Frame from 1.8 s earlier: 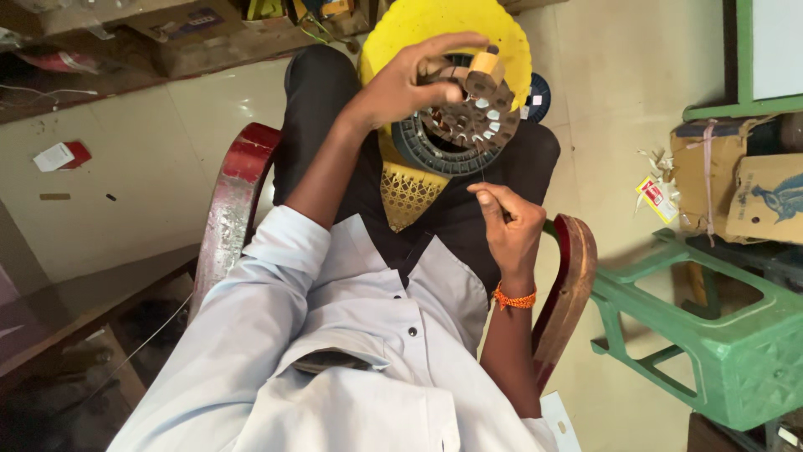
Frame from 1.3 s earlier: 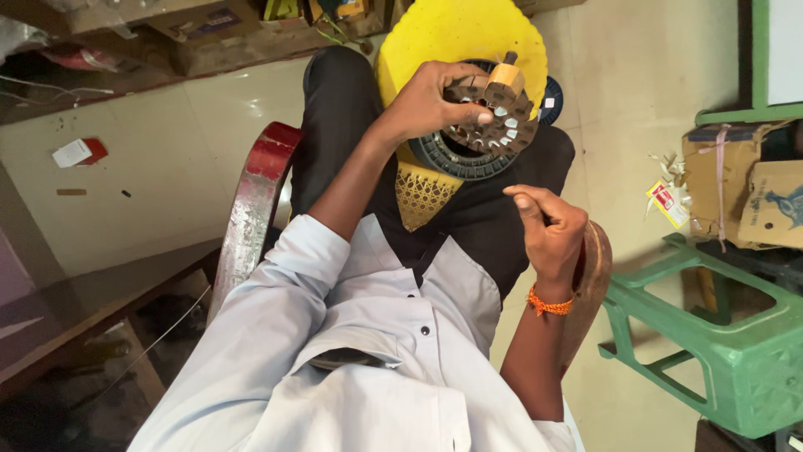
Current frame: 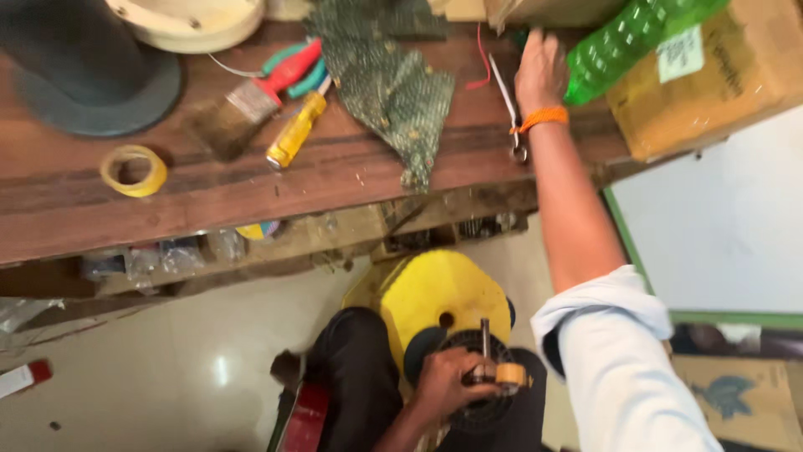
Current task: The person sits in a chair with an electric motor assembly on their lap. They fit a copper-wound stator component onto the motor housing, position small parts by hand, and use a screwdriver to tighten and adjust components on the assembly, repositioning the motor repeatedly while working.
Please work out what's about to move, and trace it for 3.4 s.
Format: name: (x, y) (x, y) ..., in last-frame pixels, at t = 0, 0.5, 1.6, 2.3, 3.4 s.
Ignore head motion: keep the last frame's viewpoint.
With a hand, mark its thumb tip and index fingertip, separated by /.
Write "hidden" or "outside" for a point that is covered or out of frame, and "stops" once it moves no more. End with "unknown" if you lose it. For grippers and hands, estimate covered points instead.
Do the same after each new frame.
copper-wound motor stator with shaft: (492, 375) (480, 360) (482, 342) (487, 339) (469, 341)
green-handled screwdriver: (519, 39) hidden (537, 354) (533, 357) (517, 365)
left hand: (499, 391)/(492, 362) (488, 366)/(483, 340) (493, 358)/(481, 333) (494, 360)/(489, 329) (481, 355)/(478, 335)
right hand: (533, 33)/outside (601, 319)/(625, 287) (523, 352)/(546, 345) (519, 349)/(541, 347) (508, 362)/(519, 358)

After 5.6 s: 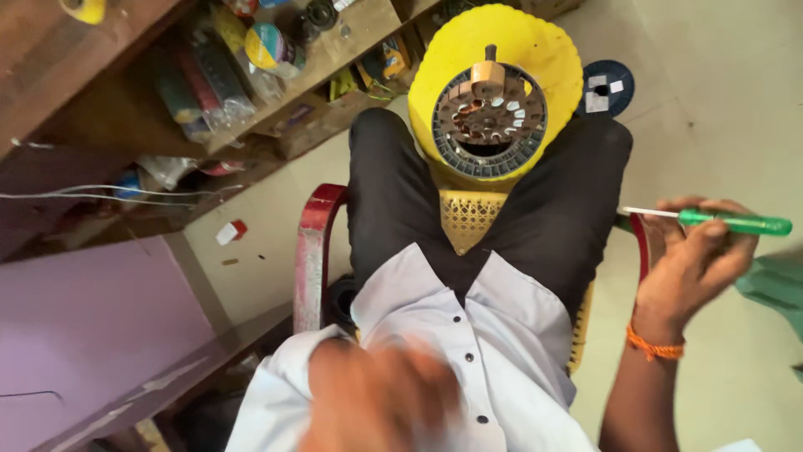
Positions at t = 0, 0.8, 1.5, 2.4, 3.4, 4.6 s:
copper-wound motor stator with shaft: (487, 110) (496, 110) (493, 114) (494, 128) stops
green-handled screwdriver: (706, 220) (583, 154) (617, 210) (588, 164) (573, 153) (573, 170)
left hand: outside/(395, 444) (465, 112)/(457, 78) (508, 180)/(457, 119) (492, 141)/(486, 89) (507, 132)/(510, 98) (508, 134)/(515, 98)
right hand: (718, 226)/(704, 213) (596, 145)/(579, 140) (629, 205)/(611, 197) (578, 166)/(602, 150) (560, 155)/(585, 143) (554, 171)/(572, 157)

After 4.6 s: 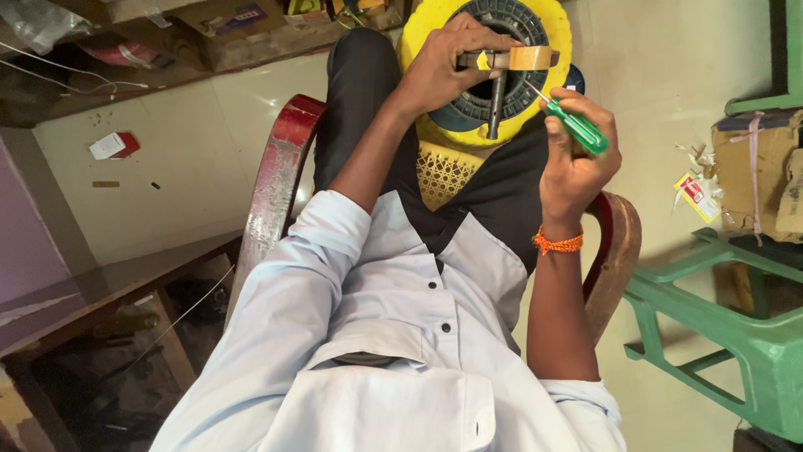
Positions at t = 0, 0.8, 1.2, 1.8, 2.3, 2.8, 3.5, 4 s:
copper-wound motor stator with shaft: (502, 60) (517, 21) (519, 17) (521, 13) (522, 20) (520, 22) (524, 14) (524, 13)
green-handled screwdriver: (566, 118) (611, 17) outside outside outside outside (562, 43) (629, 10)
left hand: (509, 72)/(532, 33) (527, 18)/outside (529, 15)/outside (523, 18)/outside (519, 30)/outside (521, 31)/outside (525, 21)/outside (528, 18)/outside
right hand: (551, 115)/(566, 106) (608, 19)/(620, 4) (607, 2)/outside outside outside outside (543, 40)/(554, 26) (615, 12)/(624, 5)

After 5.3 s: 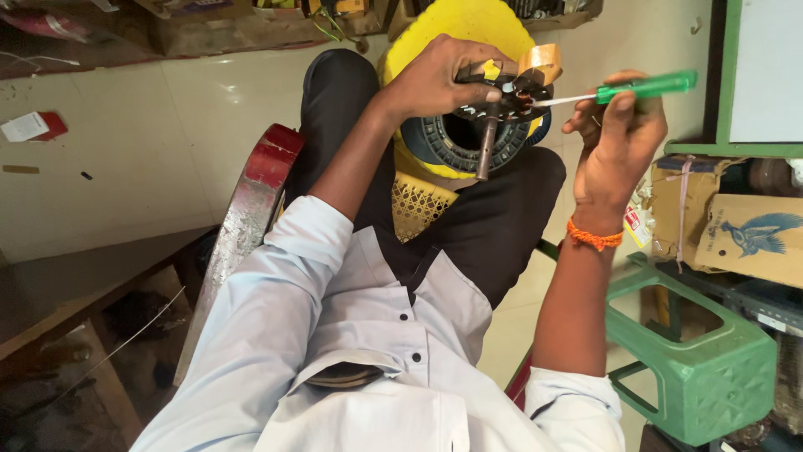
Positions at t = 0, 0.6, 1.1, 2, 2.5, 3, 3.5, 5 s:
green-handled screwdriver: (615, 93) (589, 101) (586, 100) (585, 79) (579, 102) (584, 88) (575, 82) (596, 125)
right hand: (626, 92)/(607, 85) (582, 104)/(589, 90) (580, 104)/(587, 89) (587, 87)/(576, 70) (557, 103)/(573, 87) (564, 88)/(571, 73) (555, 81)/(556, 73) (586, 128)/(590, 106)

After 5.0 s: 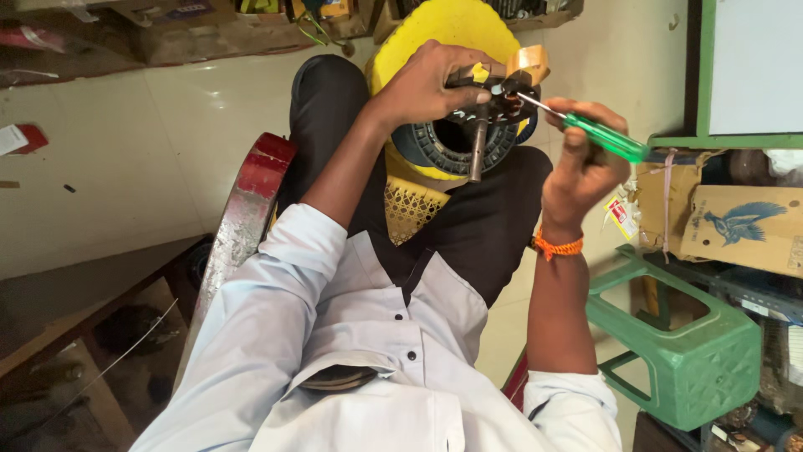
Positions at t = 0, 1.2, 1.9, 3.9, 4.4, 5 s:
copper-wound motor stator with shaft: (488, 95) (487, 95) (480, 98) (439, 102) stops
green-handled screwdriver: (583, 127) (575, 81) (549, 87) (620, 277) hidden hidden
left hand: (488, 101)/(498, 65) (486, 97)/(498, 61) (479, 109)/(496, 73) (435, 147)/(428, 94) unknown
right hand: (574, 131)/(578, 109) (565, 81)/(562, 67) (529, 87)/(530, 82) (622, 279)/(641, 259) unknown

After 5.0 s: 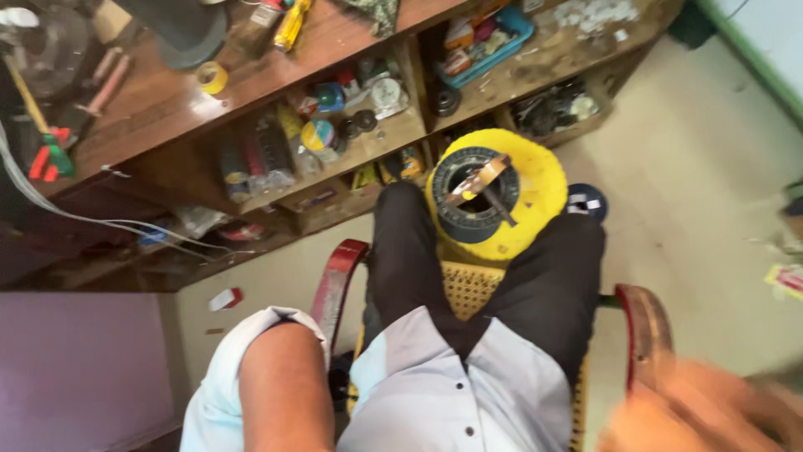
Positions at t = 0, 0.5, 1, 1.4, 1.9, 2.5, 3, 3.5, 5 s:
copper-wound motor stator with shaft: (478, 182) (478, 182) (477, 177) (462, 179) (446, 195) (445, 191) stops
green-handled screwdriver: hidden (510, 313) (529, 256) (522, 233) (487, 241) (468, 216) (456, 212) (459, 217) (483, 194)
left hand: outside (445, 207)/(514, 118) (444, 199)/(504, 158) (463, 222)/(461, 145) (470, 231)/(416, 179) (470, 221)/(424, 175) (464, 221)/(423, 179) (460, 218)/(417, 174) (468, 216)/(416, 171)
right hand: (704, 402)/(695, 323) (512, 307)/(502, 296) (533, 261)/(525, 253) (519, 231)/(524, 224) (486, 245)/(486, 236) (466, 223)/(471, 209) (459, 219)/(461, 206) (455, 223)/(456, 202) (469, 197)/(481, 187)

